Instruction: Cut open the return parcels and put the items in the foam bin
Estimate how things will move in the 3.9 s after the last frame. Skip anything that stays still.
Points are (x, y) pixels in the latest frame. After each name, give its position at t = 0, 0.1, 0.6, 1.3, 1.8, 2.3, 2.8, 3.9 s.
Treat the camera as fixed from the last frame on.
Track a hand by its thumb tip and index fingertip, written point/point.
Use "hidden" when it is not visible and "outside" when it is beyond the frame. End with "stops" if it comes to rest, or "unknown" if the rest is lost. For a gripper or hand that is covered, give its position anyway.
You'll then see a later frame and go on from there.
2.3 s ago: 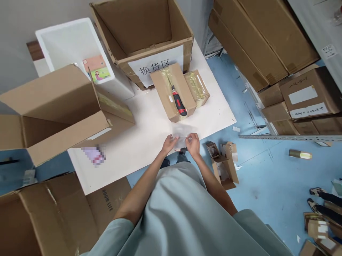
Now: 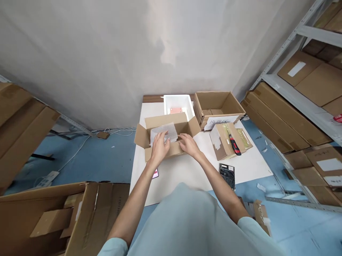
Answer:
translucent white plastic wrapper: (163, 133) (168, 141) stops
black 365 book: (227, 175) (227, 175) (228, 174) (228, 170) (221, 149) (217, 147) (209, 145) (214, 145)
left hand: (169, 139)/(169, 131) (180, 142)/(181, 136) (217, 168)/(219, 166) (224, 167)/(218, 170) (217, 151)/(210, 150) (209, 151)/(207, 146) (205, 150)/(200, 146) (203, 147)/(205, 151)
right hand: (180, 142)/(177, 136) (192, 145)/(189, 140) (232, 179)/(233, 178) (233, 173)/(236, 179) (233, 154)/(228, 156) (227, 149)/(220, 149) (222, 147)/(215, 144) (222, 141)/(216, 144)

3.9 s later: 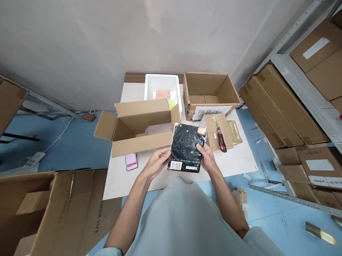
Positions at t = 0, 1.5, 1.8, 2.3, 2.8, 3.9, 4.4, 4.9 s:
black 365 book: (186, 148) (175, 142) (166, 153) (156, 150) (149, 160) (163, 68) (163, 103) (163, 103)
open cardboard box with flaps: (142, 128) (142, 128) (142, 128) (142, 128) (142, 128) (142, 128) (142, 128) (150, 130)
left hand: (172, 150)/(178, 153) (159, 152)/(156, 146) (140, 153)/(135, 158) (119, 163)/(127, 157) (107, 168)/(116, 170) (115, 85)/(108, 68) (103, 130)/(109, 128) (106, 142)/(114, 131)
right hand: (197, 144)/(193, 144) (182, 147)/(178, 139) (172, 155)/(167, 148) (159, 157)/(161, 154) (136, 162)/(147, 168) (166, 90)/(169, 86) (177, 123)/(176, 126) (178, 129)/(182, 123)

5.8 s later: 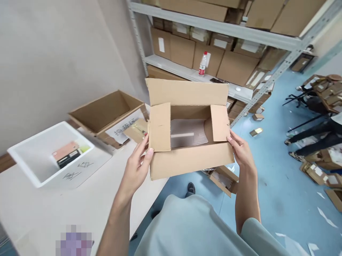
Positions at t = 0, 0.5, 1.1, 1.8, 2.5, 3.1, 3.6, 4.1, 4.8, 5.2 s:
translucent white plastic wrapper: (188, 133) (235, 140) hidden hidden hidden hidden hidden hidden hidden hidden
open cardboard box with flaps: (189, 129) (225, 145) (215, 149) stops
long taped cardboard parcel: (137, 131) (137, 131) (137, 131) (137, 131) (137, 131) (137, 131) (144, 139) (141, 157) (114, 196) (114, 196)
red and black utility knife: (152, 139) (152, 139) (152, 139) (150, 138) (153, 132) (158, 125) (161, 126) stops
left hand: (152, 148)/(150, 133) (220, 139)/(214, 135) (205, 157)/(204, 158) (129, 181)/(134, 178) (135, 159)/(139, 159) (137, 146)/(135, 145) (129, 139)/(124, 137) (124, 177)/(122, 179) (115, 231)/(102, 226) (112, 228)/(107, 223)
right hand: (227, 136)/(225, 128) (260, 149)/(257, 146) (215, 148)/(213, 149) (152, 144)/(156, 137) (156, 136)/(156, 132) (157, 129)/(159, 126) (155, 141)/(155, 134) (159, 148)/(163, 145) (133, 183)/(138, 174) (137, 185)/(141, 177)

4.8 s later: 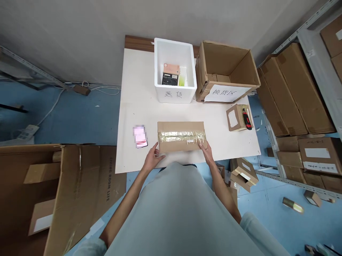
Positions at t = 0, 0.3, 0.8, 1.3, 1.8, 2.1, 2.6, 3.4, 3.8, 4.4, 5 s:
long taped cardboard parcel: (182, 137) (184, 137) (193, 139) (193, 141) (198, 136) (197, 136) (204, 132) (191, 133) (186, 132) (201, 144) (182, 136)
left hand: (164, 155)/(158, 142) (166, 153)/(163, 145) (174, 142)/(172, 137) (174, 159)/(173, 154) (177, 142)/(174, 140) (179, 141)/(174, 136) (197, 144)/(192, 136) (172, 146)/(168, 140) (160, 143)/(159, 143) (185, 151)/(179, 150) (164, 142)/(159, 140)
right hand: (199, 143)/(200, 137) (201, 147)/(201, 142) (213, 137)/(211, 134) (213, 152)/(210, 150) (221, 135)/(217, 133) (218, 133)/(216, 130) (224, 134)/(223, 133) (214, 135)/(211, 131) (201, 136)/(198, 129) (224, 143)/(223, 145) (209, 132)/(206, 134)

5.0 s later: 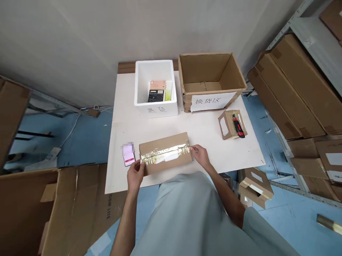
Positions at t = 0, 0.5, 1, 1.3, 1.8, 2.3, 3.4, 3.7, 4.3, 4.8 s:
long taped cardboard parcel: (166, 153) (165, 152) (165, 152) (166, 151) (185, 150) (185, 149) (186, 149) (182, 150) (173, 152) (175, 149)
red and black utility knife: (238, 127) (236, 123) (224, 121) (224, 121) (189, 141) (174, 157) (214, 138) (216, 141) (200, 148) (189, 154)
left hand: (144, 161)/(141, 159) (191, 141)/(191, 135) (168, 148)/(167, 142) (146, 157)/(139, 153) (166, 159)/(165, 153) (167, 159)/(168, 153) (166, 158)/(167, 152) (160, 160)/(160, 154) (150, 165)/(150, 159) (154, 165)/(154, 159)
right hand: (192, 146)/(191, 148) (227, 132)/(239, 122) (220, 128)/(227, 122) (223, 125)/(228, 122) (193, 144)/(190, 138) (181, 156)/(175, 153) (225, 136)/(215, 134) (218, 141)/(214, 137) (200, 147)/(197, 144) (193, 154)/(186, 147)

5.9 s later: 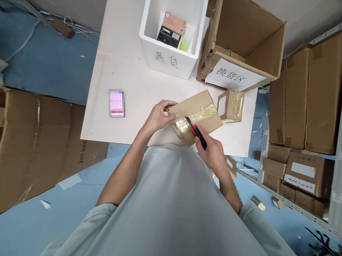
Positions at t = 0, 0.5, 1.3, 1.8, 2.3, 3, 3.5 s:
long taped cardboard parcel: (196, 117) (196, 118) (197, 121) (197, 121) (188, 120) (186, 120) (185, 121)
red and black utility knife: (197, 134) (185, 137) (186, 139) (194, 145) (214, 128) (213, 131) (211, 126)
left hand: (180, 116)/(178, 105) (178, 117)/(179, 107) (181, 121)/(180, 110) (180, 121)/(180, 109) (175, 107)/(175, 99) (203, 127)/(207, 121) (203, 129)/(208, 122)
right hand: (198, 138)/(195, 123) (188, 145)/(183, 130) (197, 153)/(188, 136) (204, 150)/(198, 137) (214, 133)/(213, 132) (213, 136)/(214, 124) (212, 137)/(213, 121)

